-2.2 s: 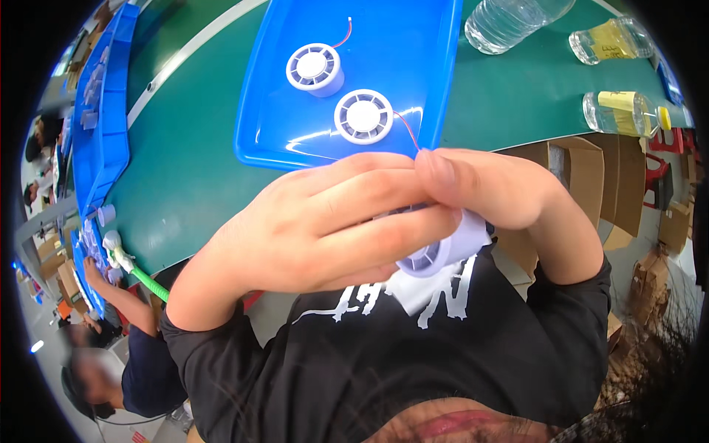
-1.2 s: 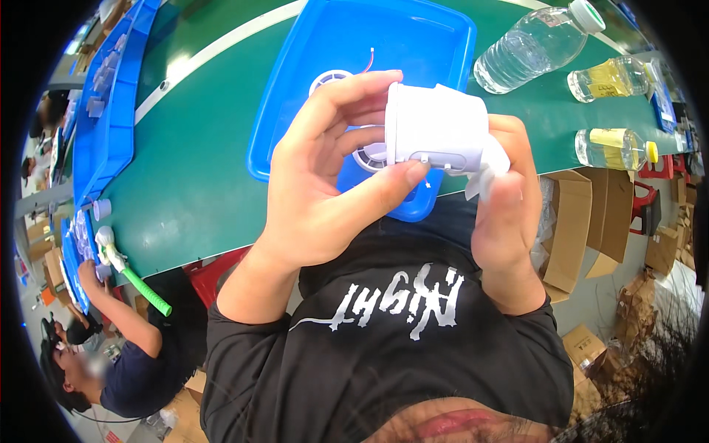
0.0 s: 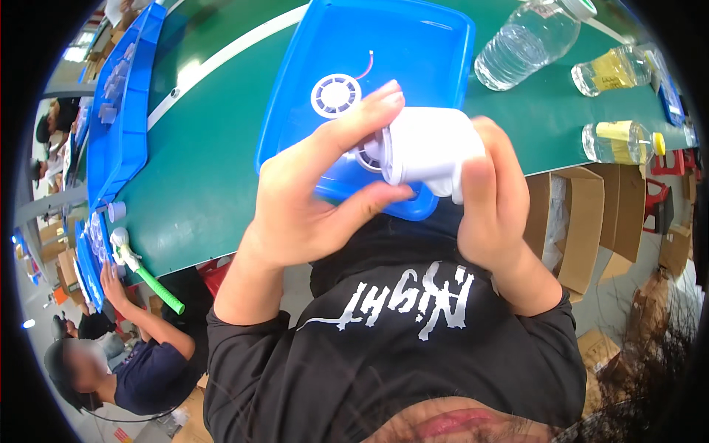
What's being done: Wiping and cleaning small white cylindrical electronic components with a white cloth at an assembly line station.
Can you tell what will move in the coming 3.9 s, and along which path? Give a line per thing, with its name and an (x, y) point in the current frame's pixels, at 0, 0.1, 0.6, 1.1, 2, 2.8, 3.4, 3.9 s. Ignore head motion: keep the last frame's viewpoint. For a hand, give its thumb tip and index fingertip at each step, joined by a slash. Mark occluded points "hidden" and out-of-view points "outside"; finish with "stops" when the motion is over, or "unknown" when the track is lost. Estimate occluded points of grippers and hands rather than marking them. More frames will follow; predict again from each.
white cleaning cloth: (452, 184) (453, 179) (472, 177) (473, 182) (461, 181) (412, 119) (477, 140) (454, 142)
white cylindrical fan component: (430, 145) (431, 145) (434, 140) (441, 144) (437, 147) (386, 133) (365, 110) (280, 133)
left hand: (397, 190)/(401, 110) (396, 183)/(410, 113) (409, 178)/(388, 98) (411, 185)/(394, 98) (399, 171)/(414, 115) (379, 185)/(357, 96) (346, 153)/(316, 79) (277, 158)/(270, 111)
right hand: (465, 148)/(451, 157) (479, 130)/(448, 149) (503, 123)/(464, 137) (484, 161)/(468, 158) (485, 104)/(444, 113) (415, 213)/(415, 143) (534, 135)/(492, 113) (518, 134)/(476, 110)

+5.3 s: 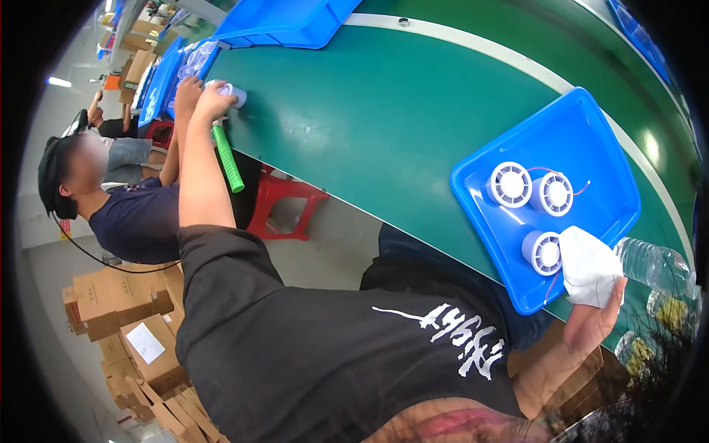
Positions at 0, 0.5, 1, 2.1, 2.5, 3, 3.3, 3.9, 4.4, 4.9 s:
white cleaning cloth: (589, 266) (615, 247) (569, 242) (540, 356) (603, 321) (584, 318) (583, 318) (570, 321) (579, 320) (566, 309)
white cylindrical fan component: (232, 96) (482, 144) (599, 293) (596, 311) (622, 304) (613, 308) (609, 309) (601, 313) (603, 306) (592, 293)
left hand: (238, 96)/(228, 81) (455, 147)/(459, 99) (554, 267)/(564, 201) (523, 293)/(579, 251) (573, 284)/(597, 224) (551, 279)/(595, 235) (544, 281)/(588, 229) (536, 294)/(583, 260) (541, 289)/(586, 234) (534, 279)/(577, 228)
right hand: (624, 287)/(613, 260) (645, 283)/(636, 242) (547, 281)/(582, 238) (599, 307)/(558, 289) (617, 346)/(600, 281) (596, 313)/(586, 294) (596, 311)/(587, 298) (588, 316)/(580, 298) (593, 311)/(587, 294) (588, 296)/(576, 285)

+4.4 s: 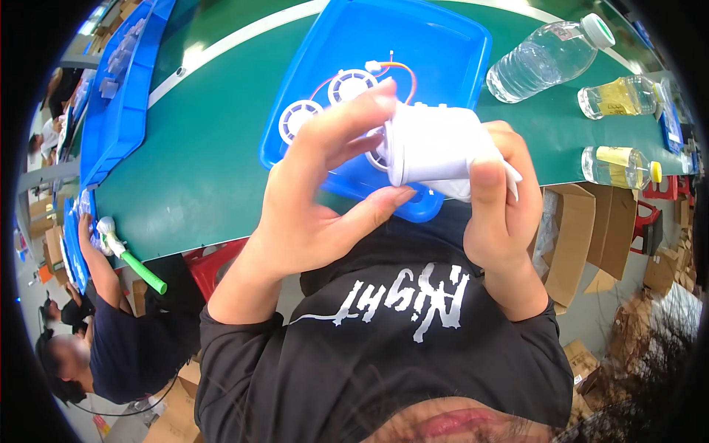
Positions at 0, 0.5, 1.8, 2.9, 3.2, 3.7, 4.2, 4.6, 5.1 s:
white cleaning cloth: (471, 183) (449, 184) (493, 162) (484, 184) (483, 185) (466, 206) (438, 174) (427, 158) (405, 155)
white cylindrical fan component: (434, 144) (416, 146) (394, 130) (414, 79) stops
left hand: (398, 189)/(379, 97) (380, 187)/(372, 101) (352, 160)/(346, 103) (457, 145)/(463, 102) (459, 212)/(454, 190) (445, 205)/(454, 180) (404, 174)/(400, 133) (387, 164)/(380, 151) (375, 160)/(369, 128)
right hand: (476, 159)/(460, 148) (459, 149)/(443, 150) (547, 160)/(515, 133) (522, 184)/(500, 153) (502, 181)/(491, 160) (501, 190)/(440, 163) (480, 147)/(442, 127) (479, 153)/(471, 109) (461, 207)/(474, 110)

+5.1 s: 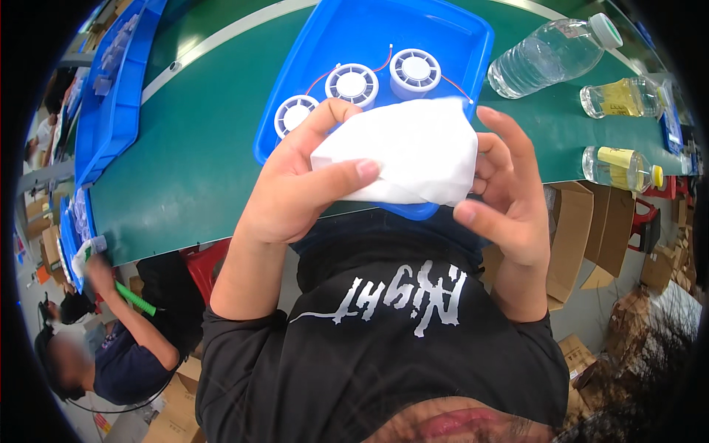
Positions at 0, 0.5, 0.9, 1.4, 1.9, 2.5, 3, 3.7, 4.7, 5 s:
white cleaning cloth: (405, 153) (416, 171) (430, 195) (428, 200) (475, 249) (495, 211) (488, 201) (491, 210) (470, 183) (499, 151)
left hand: (374, 159)/(368, 124) (386, 205)/(395, 133) (390, 226)/(418, 154) (399, 233)/(436, 150) (436, 294)/(470, 204) (486, 219)/(492, 159) (458, 185)/(469, 156) (411, 157)/(448, 168) (430, 208)/(459, 121) (153, 150)/(141, 141)
right hand: (462, 207)/(477, 107) (474, 187)/(468, 168) (491, 200)/(487, 188) (488, 176)/(480, 175) (525, 158)/(522, 156) (538, 229)/(515, 187) (523, 217)/(516, 178) (555, 216)/(542, 211) (525, 176)/(481, 138) (535, 152)/(514, 129)

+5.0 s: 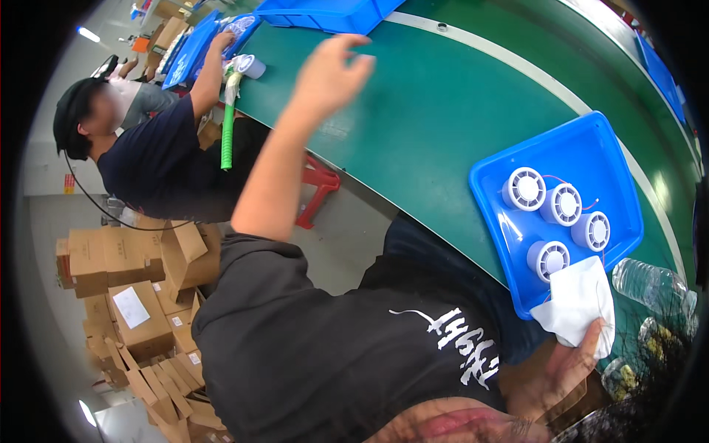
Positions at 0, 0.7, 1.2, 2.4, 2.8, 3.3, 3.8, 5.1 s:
white cleaning cloth: (578, 305) (574, 264) (563, 221) (566, 228) (569, 225) (567, 193) (617, 282) (532, 393)
white cylindrical fan component: (251, 66) (251, 66) (251, 66) (251, 66) (251, 66) (251, 66) (251, 66) (462, 144)
clear plastic bottle with white cap: (636, 284) (636, 284) (653, 268) (613, 291) (605, 305) (641, 328) hidden (644, 318)
left hand: (383, 65)/(376, 46) (568, 260)/(582, 253) (566, 173)/(584, 197) (574, 188)/(591, 211) (578, 197)/(591, 216) (572, 201)/(584, 181) (616, 288)/(650, 270) (422, 146)/(455, 135)
right hand: (598, 323)/(596, 299) (570, 302)/(583, 256) (634, 258)/(658, 257) (606, 360)/(642, 296) (599, 360)/(635, 303) (629, 312)/(645, 309) (614, 337)/(613, 307) (567, 417)/(546, 401)

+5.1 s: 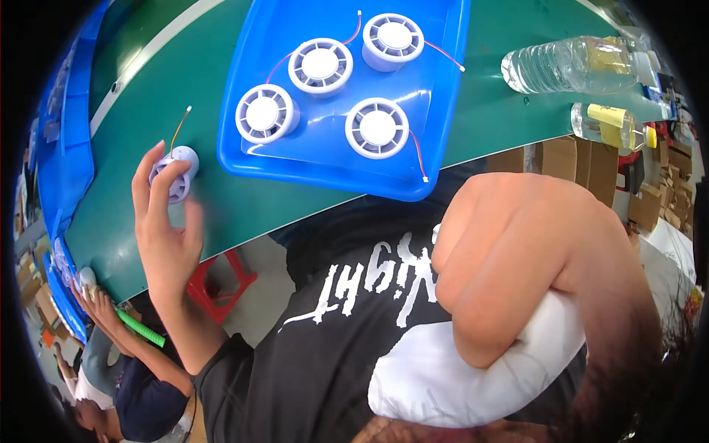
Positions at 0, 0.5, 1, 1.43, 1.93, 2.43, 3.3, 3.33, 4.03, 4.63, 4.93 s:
white cleaning cloth: (465, 371) (441, 357) (457, 142) (377, 118) (422, 139) (470, 240) (459, 144) (458, 146) (463, 154) (460, 169) (327, 212)
white cylindrical fan component: (175, 174) (162, 172) (281, 157) (351, 153) (385, 163) (391, 115) (411, 101) (410, 102) (424, 112) (387, 91) (259, 83)
left hand: (180, 196)/(180, 158) (163, 180)/(142, 158) (276, 197)/(249, 154) (381, 172)/(340, 80) (380, 188)/(388, 111) (357, 182)/(342, 58) (373, 144)/(361, 45) (361, 138)/(361, 47) (383, 162)/(390, 65) (360, 157)/(307, 32) (285, 155)/(204, 45)
right hand: (540, 396)/(514, 336) (513, 380)/(487, 298) (494, 139)/(436, 108) (419, 191)/(410, 105) (384, 210)/(382, 106) (513, 150)/(408, 151) (492, 90)/(450, 96) (488, 79)/(448, 92) (496, 97)/(454, 112) (496, 160)/(456, 156) (339, 183)/(313, 175)

